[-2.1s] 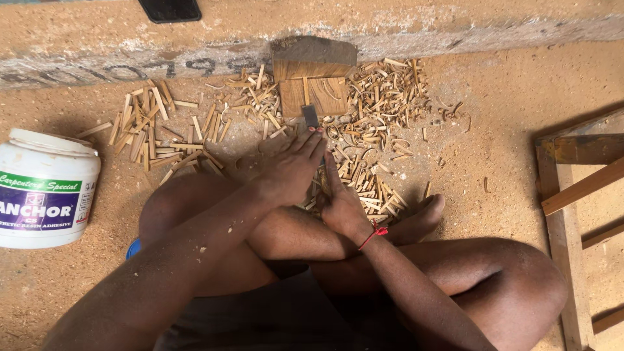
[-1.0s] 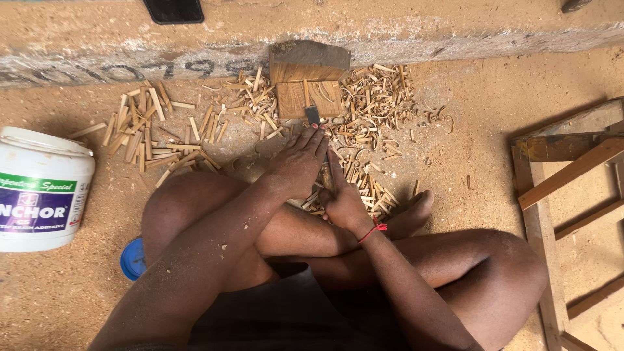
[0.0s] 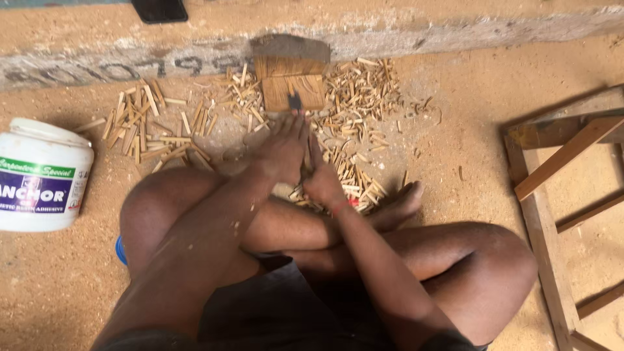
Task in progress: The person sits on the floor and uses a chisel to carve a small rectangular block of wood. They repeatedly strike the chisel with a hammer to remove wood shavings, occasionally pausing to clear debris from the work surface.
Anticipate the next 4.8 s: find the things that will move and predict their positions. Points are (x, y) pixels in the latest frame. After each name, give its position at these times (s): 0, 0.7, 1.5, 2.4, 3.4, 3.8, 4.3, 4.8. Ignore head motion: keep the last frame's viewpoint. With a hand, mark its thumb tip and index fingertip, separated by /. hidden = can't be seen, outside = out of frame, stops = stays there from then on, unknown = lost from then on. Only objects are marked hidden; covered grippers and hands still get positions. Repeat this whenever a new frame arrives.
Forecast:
chisel with wooden handle: (303, 142) (332, 114) (365, 129) (313, 149) (299, 127) (390, 128) (369, 131) (384, 134)
left hand: (304, 170)/(304, 116) (295, 103)/(289, 100) (297, 97)/(296, 86) (289, 89)/(281, 94) (289, 144)/(296, 102) (296, 101)/(279, 83) (299, 138)/(296, 120) (246, 98)/(247, 94)
right hand: (300, 166)/(314, 129) (317, 147)/(344, 105) (352, 164)/(378, 118) (307, 178)/(322, 140) (298, 157)/(312, 117) (378, 162)/(403, 124) (353, 167)/(378, 128) (371, 167)/(396, 130)

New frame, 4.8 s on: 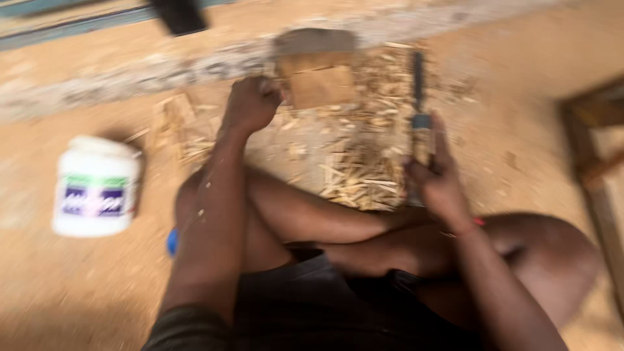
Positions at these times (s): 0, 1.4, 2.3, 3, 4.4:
chisel with wooden handle: (421, 124) (384, 133) (334, 145) (324, 119) (335, 149)
left hand: (271, 96)/(272, 92) (310, 95)/(302, 92) (314, 85)/(308, 86) (313, 155)/(323, 101) (317, 88)/(312, 88)
right hand: (408, 162)/(435, 119) (374, 181)/(399, 124) (334, 183)/(344, 138) (322, 157)/(339, 123) (337, 186)/(343, 138)

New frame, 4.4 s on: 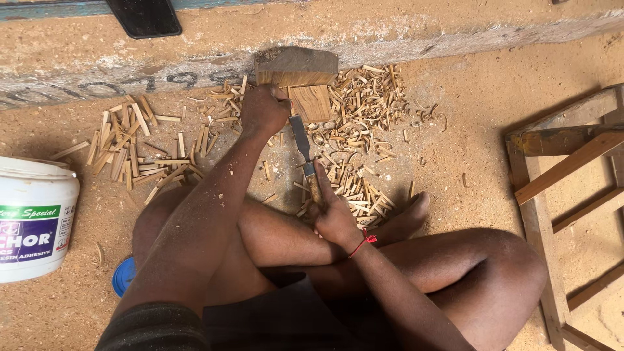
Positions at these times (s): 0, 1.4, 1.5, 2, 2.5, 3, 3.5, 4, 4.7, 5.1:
chisel with wooden handle: (310, 169) (302, 140) (303, 140) (329, 137) (358, 138) (413, 168) (406, 162) (415, 166) (336, 165) (312, 164)
small thin wooden peg: (291, 101) (298, 98) (298, 98) (298, 98) (310, 105) (319, 109) (326, 113) (336, 111) (295, 102) (296, 98)
left hand: (289, 103)/(284, 103) (300, 170)/(302, 113) (300, 163)/(305, 116) (293, 109)/(289, 98) (303, 107)/(299, 89) (293, 106)/(307, 81) (297, 117)/(298, 110) (310, 119)/(311, 112) (289, 93)/(285, 95) (293, 172)/(313, 139)
right hand: (311, 206)/(318, 158) (301, 178)/(312, 132) (302, 179)/(312, 133) (328, 168)/(338, 131) (360, 178)/(366, 132) (412, 215)/(422, 156) (403, 211)/(415, 153) (405, 212)/(424, 159) (335, 204)/(346, 157) (313, 202)/(323, 156)

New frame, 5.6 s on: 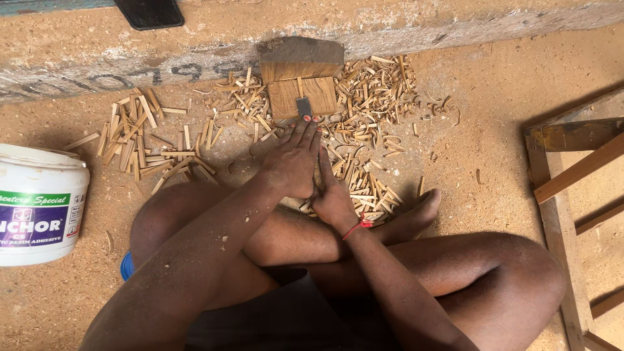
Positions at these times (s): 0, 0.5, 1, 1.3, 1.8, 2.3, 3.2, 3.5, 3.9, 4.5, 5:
chisel with wooden handle: (313, 151) (303, 131) (312, 154) (314, 148) (350, 122) (433, 148) (401, 148) (405, 149) (389, 149) (388, 153) (376, 153)
small thin wooden peg: hidden hidden hidden hidden hidden hidden hidden (122, 98) (140, 113) (235, 99) (301, 90)
left hand: (304, 183)/(314, 128) (299, 151)/(306, 102) (310, 179)/(315, 124) (302, 171)/(312, 118) (295, 105)/(288, 86) (317, 130)/(316, 118) (121, 112)/(124, 111) (136, 118)/(132, 112) (146, 120)/(137, 106) (269, 104)/(276, 93) (298, 112)/(300, 91)
right hand: (312, 189)/(326, 145) (296, 167)/(316, 122) (312, 188)/(326, 147) (308, 185)/(326, 142) (334, 158)/(364, 114) (412, 186)/(446, 136) (386, 188)/(415, 137) (388, 188)/(419, 140) (376, 190)/(403, 138) (376, 194)/(405, 143) (365, 198)/(388, 147)

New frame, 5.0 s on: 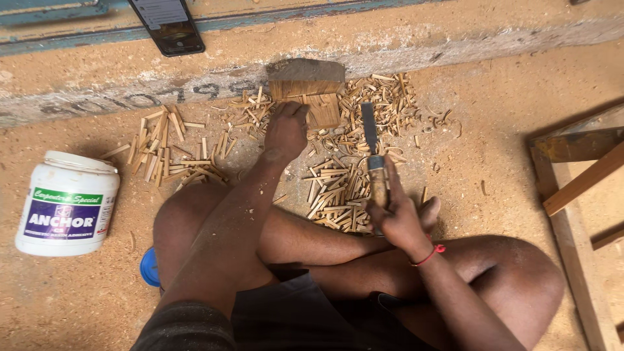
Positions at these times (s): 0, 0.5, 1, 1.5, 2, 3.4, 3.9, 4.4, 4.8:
chisel with wooden handle: (376, 163) (326, 169) (325, 168) (319, 143) (332, 168) (362, 141) (330, 169) (322, 160) (322, 141)
left hand: (306, 127)/(308, 108) (298, 137)/(308, 108) (310, 189)/(323, 147) (311, 170)/(317, 121) (325, 182)/(334, 143) (315, 115)/(304, 113) (310, 110)/(299, 107) (312, 166)/(322, 136) (317, 159)/(323, 117)
right hand: (366, 205)/(388, 157) (325, 204)/(335, 162) (323, 202)/(337, 157) (316, 175)/(329, 130) (332, 202)/(343, 159) (349, 177)/(375, 134) (334, 203)/(341, 160) (321, 192)/(334, 149) (323, 176)/(335, 133)

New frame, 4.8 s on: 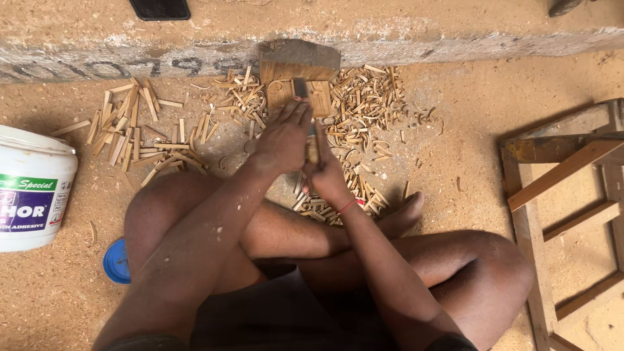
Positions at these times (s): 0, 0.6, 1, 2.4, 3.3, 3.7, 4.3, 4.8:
chisel with wooden handle: (309, 131) (312, 158) (308, 146) (382, 125) (376, 132) (359, 140) (313, 159) (308, 159)
small thin wooden peg: hidden hidden hidden hidden (279, 103) (292, 93) (293, 91) (296, 87)
left hand: (303, 149)/(311, 105) (304, 182)/(314, 134) (300, 171)/(310, 121) (160, 118)/(161, 120) (264, 115)/(266, 102) (284, 101)/(277, 99) (295, 98)/(280, 94) (294, 164)/(310, 135)
right hand: (309, 167)/(322, 122) (314, 195)/(326, 153) (305, 184)/(321, 138) (366, 164)/(398, 115) (357, 168)/(391, 120) (346, 181)/(374, 132) (317, 195)/(325, 152) (310, 199)/(321, 151)

